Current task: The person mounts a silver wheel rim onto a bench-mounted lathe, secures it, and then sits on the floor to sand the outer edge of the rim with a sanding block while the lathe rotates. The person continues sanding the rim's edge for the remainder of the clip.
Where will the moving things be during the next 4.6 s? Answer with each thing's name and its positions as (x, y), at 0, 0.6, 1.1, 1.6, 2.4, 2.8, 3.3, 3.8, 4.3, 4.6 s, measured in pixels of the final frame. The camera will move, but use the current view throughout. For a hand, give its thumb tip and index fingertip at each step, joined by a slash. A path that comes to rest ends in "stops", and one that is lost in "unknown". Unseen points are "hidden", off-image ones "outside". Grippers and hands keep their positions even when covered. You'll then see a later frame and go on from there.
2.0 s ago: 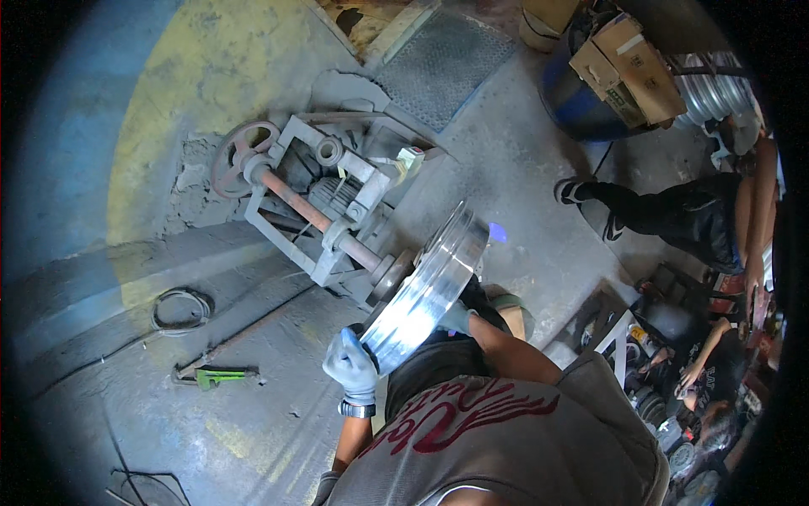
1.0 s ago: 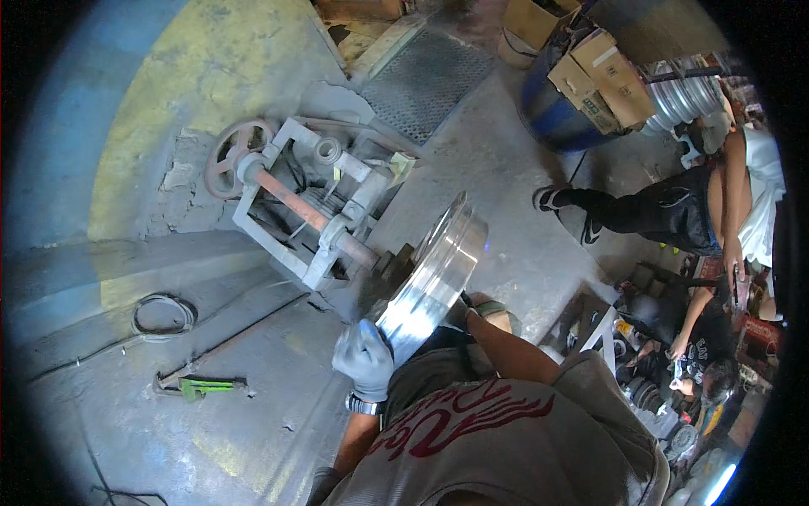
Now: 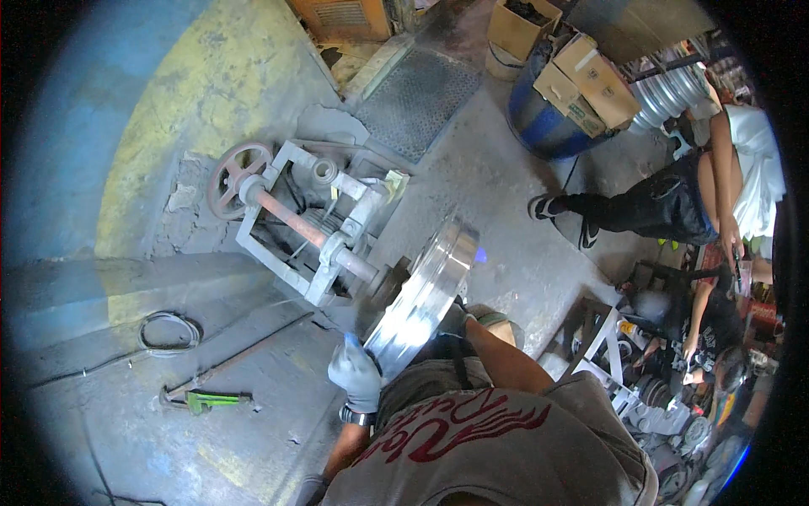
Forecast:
silver wheel rim: (421, 299) (420, 302) (375, 301) (410, 312) (347, 301) (408, 311) (403, 305) (411, 305) (426, 283) (414, 288)
left hand: (354, 341)/(356, 343) (316, 359)/(324, 357) (356, 345)/(365, 347) (344, 372)/(342, 367) (358, 365)/(363, 366) (345, 367)/(349, 360) (344, 347)/(356, 352) (329, 362)/(342, 362) (371, 325)/(365, 315) (343, 338)/(345, 347)
right hand: (424, 319)/(428, 305) (431, 318)/(432, 303) (439, 317)/(438, 306) (446, 333)/(445, 319) (462, 319)/(460, 306) (449, 314)/(448, 299) (433, 315)/(432, 297) (427, 322)/(425, 303) (422, 328)/(434, 315) (427, 336)/(427, 329)

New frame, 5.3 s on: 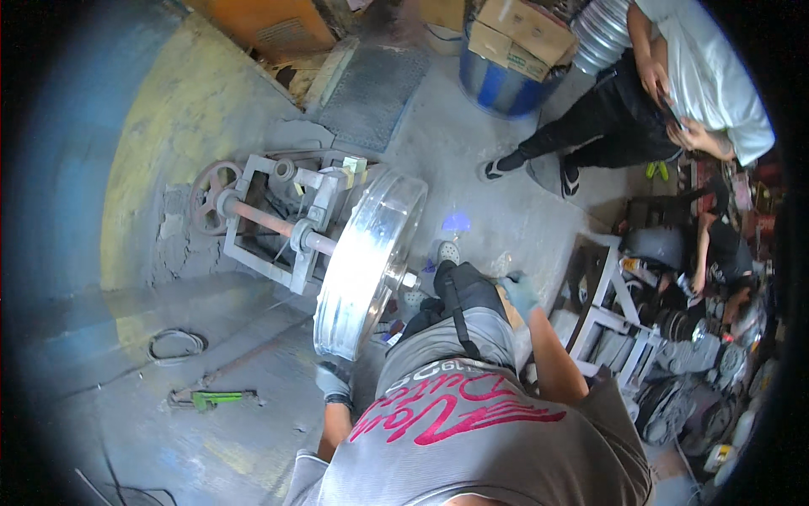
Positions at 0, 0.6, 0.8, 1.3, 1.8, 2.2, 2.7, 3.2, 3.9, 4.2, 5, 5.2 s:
silver wheel rim: (369, 263) (372, 268) (372, 268) (372, 268) (349, 258) (366, 264) (357, 246) (358, 224) stops
left hand: (321, 361)/(331, 362) (438, 341)/(429, 352) (469, 338)/(467, 350) (475, 343)/(475, 348) (361, 354)/(351, 363) (345, 353)/(341, 361) (347, 341)/(339, 349) (383, 345)/(385, 344) (408, 331)/(412, 329) (442, 328)/(438, 332) stops
right hand: (497, 280)/(498, 282) (507, 271)/(520, 260) (531, 253)/(541, 249) (496, 234)/(503, 226) (417, 195)/(408, 171) (412, 177)/(409, 168) (409, 155)/(406, 145) (443, 184)/(435, 177) (475, 200)/(472, 195) (473, 202)/(470, 197) (471, 208)/(469, 201) (471, 212)/(468, 206)

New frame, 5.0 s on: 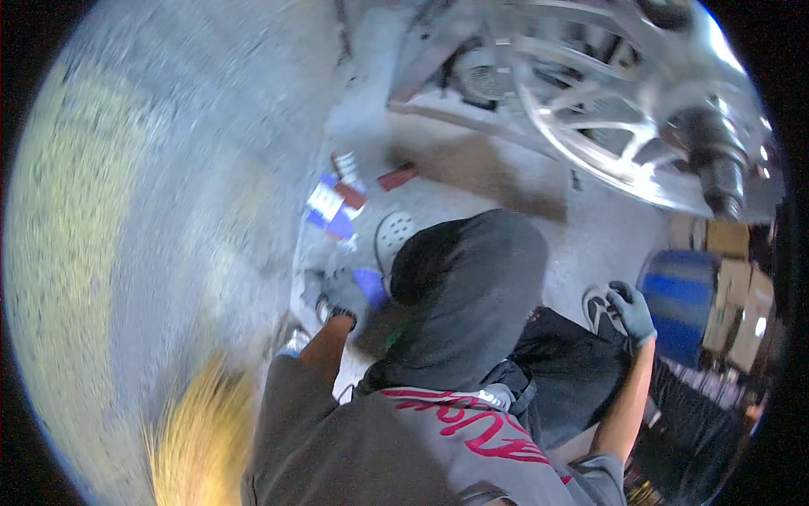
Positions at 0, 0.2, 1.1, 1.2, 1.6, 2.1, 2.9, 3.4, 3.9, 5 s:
red sanding block: hidden hidden (443, 133) (589, 241) (596, 271) (462, 199) (463, 174) (442, 137) (478, 147) (488, 188)
left hand: (357, 289)/(346, 277) (353, 287)/(343, 278) (341, 114)/(324, 122) (442, 155)/(418, 148) (535, 238)/(551, 228) (439, 178)/(443, 167) (435, 158)/(427, 148) (411, 118)/(407, 108) (432, 124)/(428, 120) (463, 163)/(466, 150)
right hand: (611, 293)/(610, 288) (610, 294)/(608, 287) (613, 280)/(613, 261) (610, 281)/(611, 260) (588, 292)/(588, 267) (521, 241)/(523, 241) (482, 255)/(481, 252) (667, 152)/(661, 146) (666, 104)/(659, 98) (770, 224)/(766, 189)

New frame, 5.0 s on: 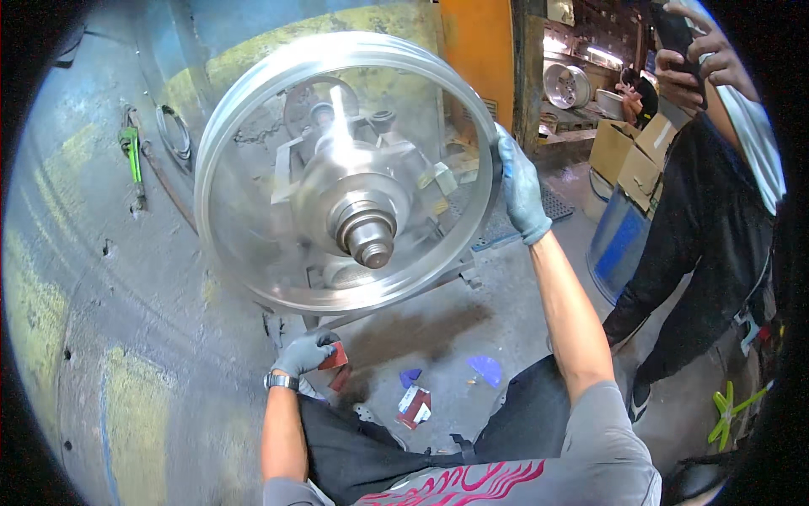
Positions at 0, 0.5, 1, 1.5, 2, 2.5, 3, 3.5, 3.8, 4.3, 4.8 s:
silver wheel rim: (348, 177) (349, 194) stops
red sanding block: (334, 355) (376, 362) (432, 321) (434, 315) (431, 295) (430, 297) (430, 302) (425, 302) stops
left hand: (332, 349)/(334, 339) (375, 354)/(377, 346) (421, 321)/(421, 314) (424, 310)/(429, 307) (421, 288)/(429, 286) (423, 288)/(430, 287) (422, 289)/(430, 286) (416, 287)/(427, 289) stops
right hand: (508, 143)/(493, 128) (492, 239)/(483, 237) (433, 322)/(429, 324) (444, 306)/(446, 299) (448, 325)/(438, 282) (443, 323)/(436, 278) (446, 321)/(435, 277) (441, 321)/(431, 279) stops

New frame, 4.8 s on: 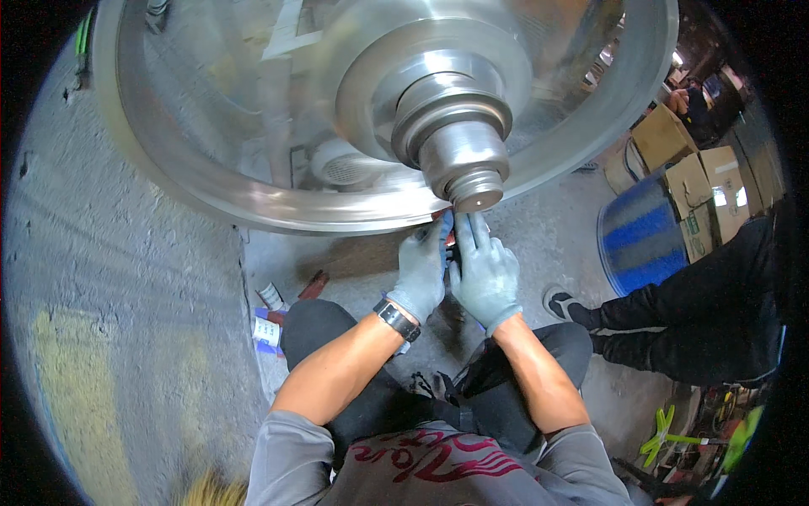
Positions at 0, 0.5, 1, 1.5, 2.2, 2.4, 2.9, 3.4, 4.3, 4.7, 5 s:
left hand: (445, 214)/(453, 217) (459, 236)/(454, 232) (428, 212)/(451, 216) (448, 244)/(448, 216) (436, 219)/(444, 220) (435, 219)/(445, 219) (452, 242)/(445, 215) (442, 226)/(446, 225) (440, 216)/(446, 217) (446, 226)/(443, 216) (453, 231)/(445, 215)

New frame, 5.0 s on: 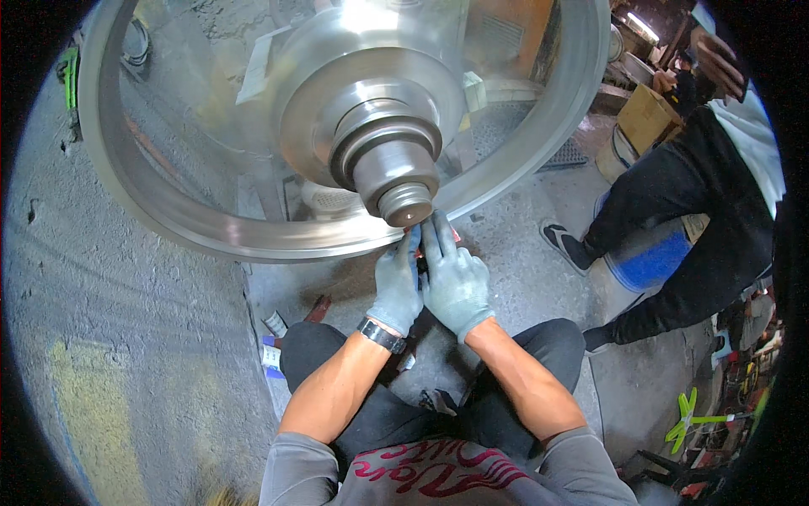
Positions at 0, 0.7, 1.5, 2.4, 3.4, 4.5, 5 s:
left hand: (431, 243)/(424, 229) (438, 258)/(423, 226) (413, 233)/(423, 230) (417, 235)/(428, 235) (420, 227)/(433, 227) (417, 229)/(431, 231) (416, 234)/(428, 232)

